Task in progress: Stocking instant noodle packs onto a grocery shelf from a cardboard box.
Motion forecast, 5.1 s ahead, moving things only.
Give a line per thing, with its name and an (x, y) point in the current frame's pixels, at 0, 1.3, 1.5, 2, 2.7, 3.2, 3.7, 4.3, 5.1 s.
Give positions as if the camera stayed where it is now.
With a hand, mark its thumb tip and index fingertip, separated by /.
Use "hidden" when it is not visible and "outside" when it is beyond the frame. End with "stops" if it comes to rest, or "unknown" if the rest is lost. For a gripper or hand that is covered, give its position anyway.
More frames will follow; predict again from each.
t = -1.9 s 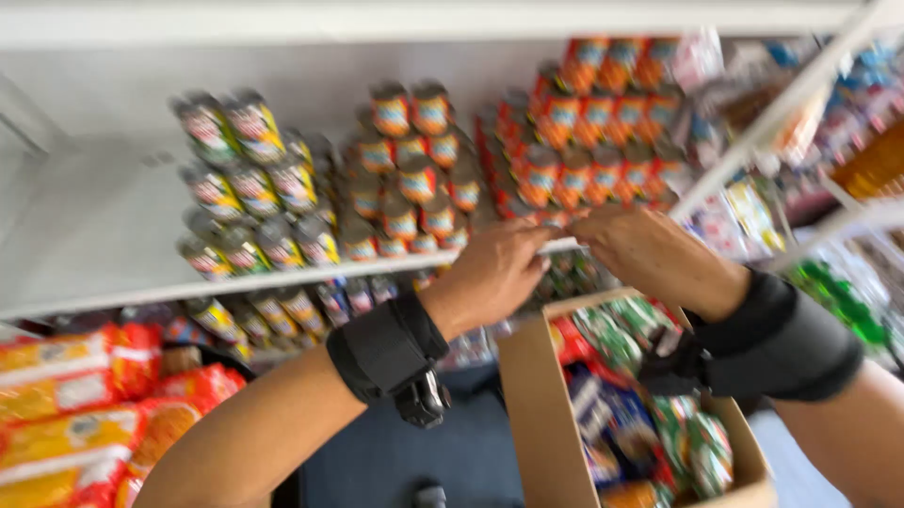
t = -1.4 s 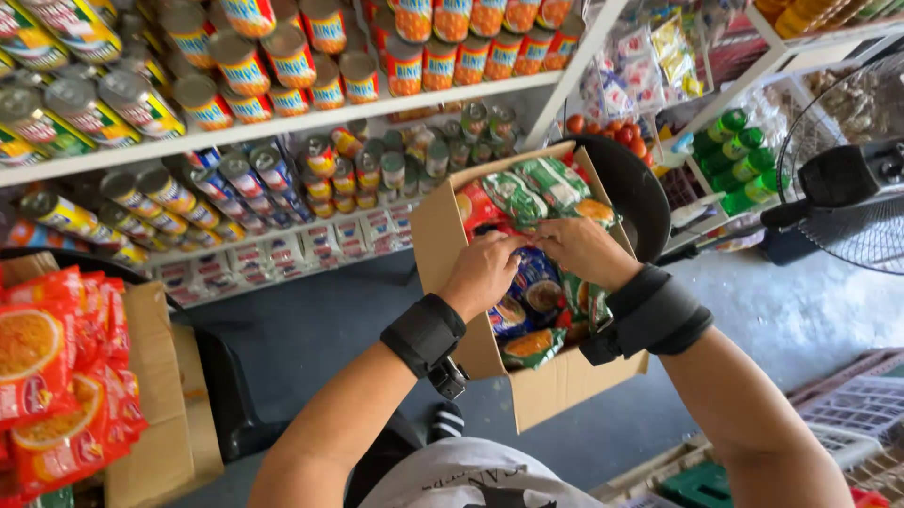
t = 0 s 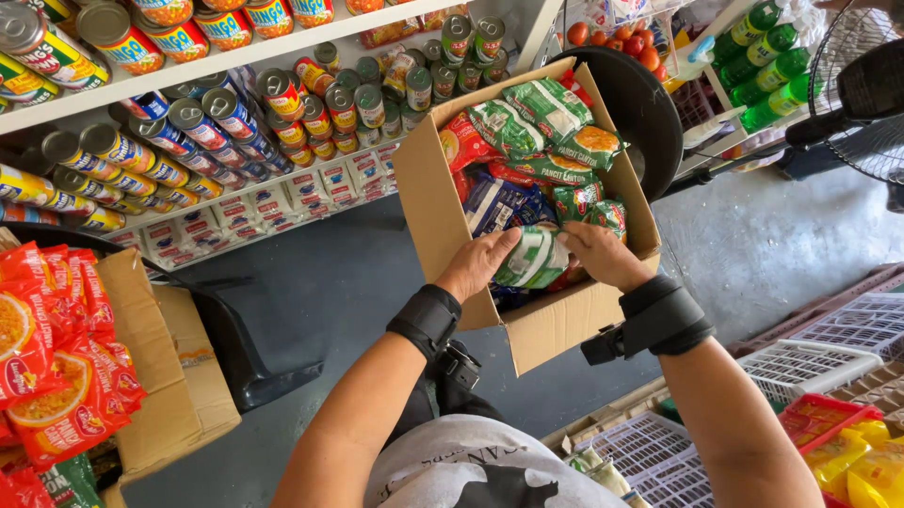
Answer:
dark green Pancit Canton noodle pack: (533, 258) (517, 208) (525, 209) (518, 221) (506, 223) (520, 196) (517, 193) (516, 211) (529, 224)
left hand: (515, 236)/(513, 249) (480, 207)/(486, 193) (480, 206)/(492, 192) (492, 203)/(487, 185) (458, 170)/(463, 177) (468, 188)/(469, 204) (453, 185)/(440, 200) (499, 207)/(490, 197) (488, 213)/(501, 194)
right hand: (562, 239)/(566, 246) (592, 193)/(566, 180) (559, 206)/(544, 196) (546, 221)/(528, 205) (539, 225)/(523, 215) (555, 198)/(543, 210) (552, 199)/(538, 205) (572, 190)/(550, 188) (584, 199)/(572, 205)

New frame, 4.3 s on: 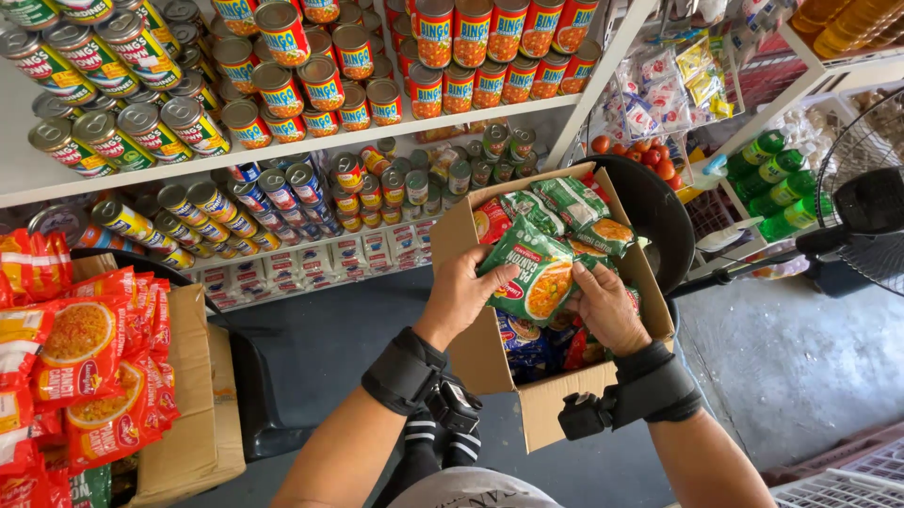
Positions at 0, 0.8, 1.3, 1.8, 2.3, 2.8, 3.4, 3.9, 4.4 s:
dark green Pancit Canton noodle pack: (533, 272) (540, 279) (540, 266) (537, 264) (495, 262) (450, 269) (431, 179) (380, 162) (338, 143)
left hand: (518, 268)/(511, 261) (509, 271)/(521, 260) (511, 270)/(520, 262) (510, 267)/(516, 252) (465, 260)/(473, 245) (430, 256)/(426, 236) (367, 190)/(372, 177) (328, 174)/(344, 166) (282, 144)/(259, 109)
right hand: (581, 265)/(563, 263) (591, 272)/(581, 277) (600, 273)/(600, 247) (611, 251)/(601, 235) (564, 223)/(563, 219) (470, 263)/(467, 250) (451, 180)/(444, 167) (447, 163)/(436, 150) (409, 148)/(401, 125)

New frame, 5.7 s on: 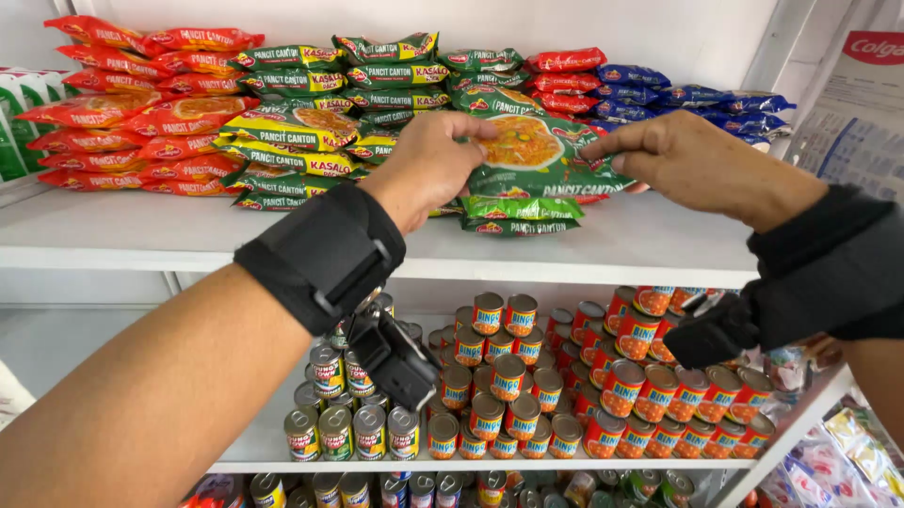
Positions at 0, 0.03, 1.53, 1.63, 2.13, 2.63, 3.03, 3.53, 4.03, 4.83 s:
dark green Pancit Canton noodle pack: (540, 155) (536, 147) (510, 82) (511, 82) (509, 80) (509, 84) (512, 78) (513, 79) (520, 72) (515, 63)
left hand: (482, 149)/(497, 138) (479, 143)/(494, 132) (479, 97)/(470, 92) (472, 98)/(469, 94) (468, 98)/(468, 95) (471, 96)/(473, 90) (472, 98)/(472, 92) (472, 97)/(474, 93) (470, 93)/(469, 84) (525, 227)/(521, 225)
right hand: (615, 169)/(586, 157) (612, 161)/(583, 151) (538, 85)/(530, 79) (528, 95)/(531, 69) (529, 93)/(518, 78) (533, 100)/(515, 80) (527, 97)/(512, 74) (538, 100)/(521, 72) (557, 101)/(539, 62) (590, 203)/(579, 184)

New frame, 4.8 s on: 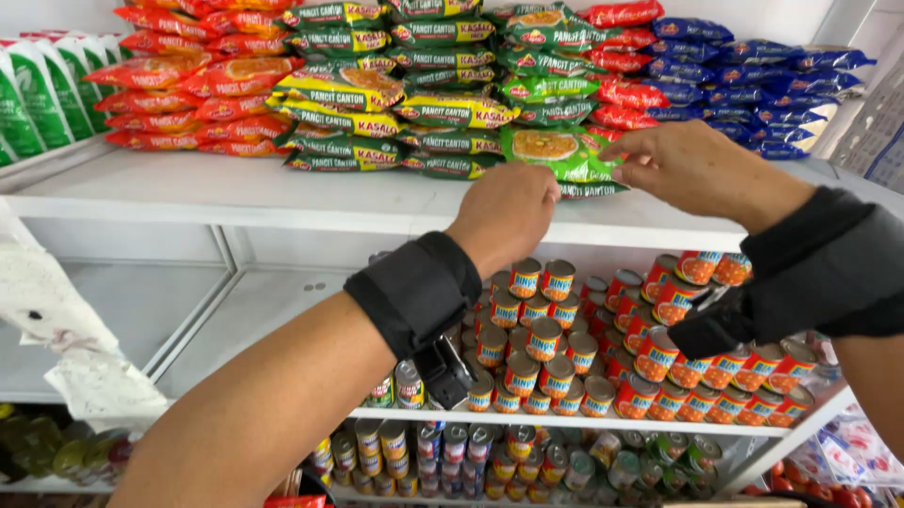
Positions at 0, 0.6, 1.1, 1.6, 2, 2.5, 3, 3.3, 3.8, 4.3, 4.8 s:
left hand: (549, 197)/(546, 195) (569, 420)/(568, 412) outside outside outside outside outside/(191, 495) outside/(194, 496) (160, 502)/(175, 476) outside outside
right hand: (618, 174)/(608, 154) (602, 403)/(595, 395) outside outside outside outside outside outside outside outside outside

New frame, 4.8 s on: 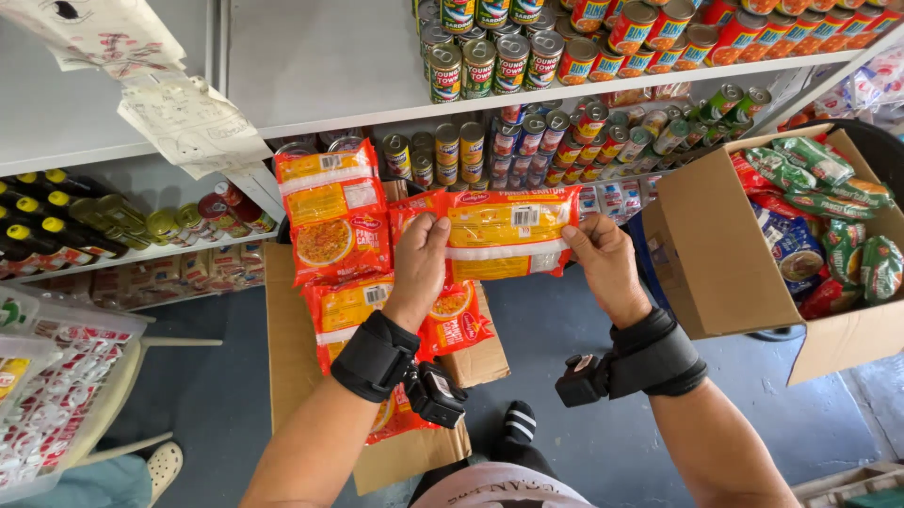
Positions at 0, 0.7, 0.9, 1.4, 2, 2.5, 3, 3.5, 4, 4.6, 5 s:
red-orange Pancit Canton noodle pack: (508, 234) (587, 226) (597, 217) (651, 239) (675, 256) (660, 258) (642, 262) (632, 246) (624, 253) (626, 192) (664, 133)
left hand: (444, 219)/(442, 233) (557, 234)/(560, 216) (569, 226)/(568, 207) (614, 245)/(611, 221) (638, 261)/(634, 234) (594, 210)/(596, 212) (526, 200)/(560, 214) (571, 238)/(576, 211) (573, 247)/(573, 216) (546, 164)/(554, 167) (622, 143)/(613, 128)
right hand: (568, 230)/(576, 241) (646, 217)/(632, 217) (650, 244)/(637, 239) (705, 242)/(677, 223) (725, 232)/(696, 219) (680, 258)/(660, 245) (668, 287)/(667, 255) (674, 259)/(677, 222) (671, 218)/(654, 217) (673, 152)/(663, 162) (692, 94)/(678, 100)

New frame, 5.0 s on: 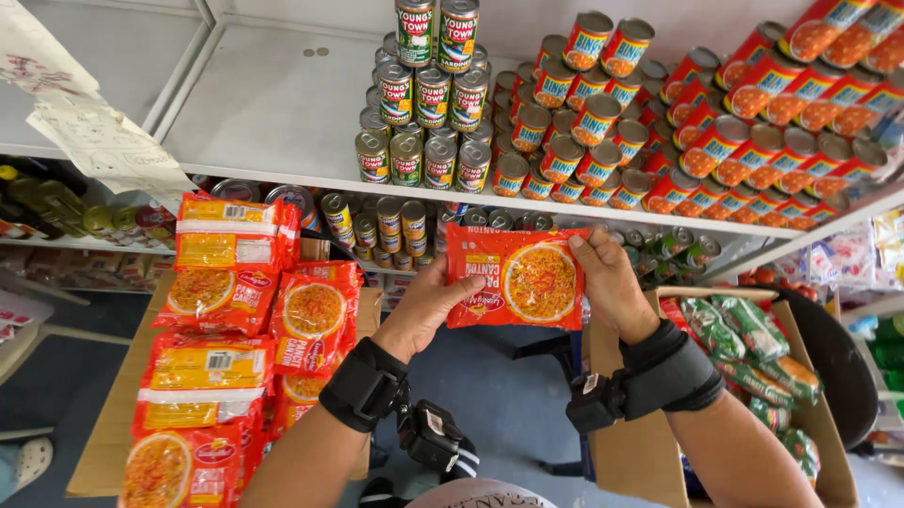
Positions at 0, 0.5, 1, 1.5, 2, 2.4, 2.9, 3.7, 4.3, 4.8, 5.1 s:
red-orange Pancit Canton noodle pack: (516, 278) (519, 236) (487, 119) outside outside outside outside outside outside outside outside
left hand: (477, 276)/(483, 255) (483, 240)/(483, 221) (418, 122)/(414, 84) outside outside outside outside outside outside outside outside
right hand: (574, 240)/(562, 241) (579, 240)/(590, 192) (584, 129)/(568, 98) outside outside outside outside outside outside outside outside

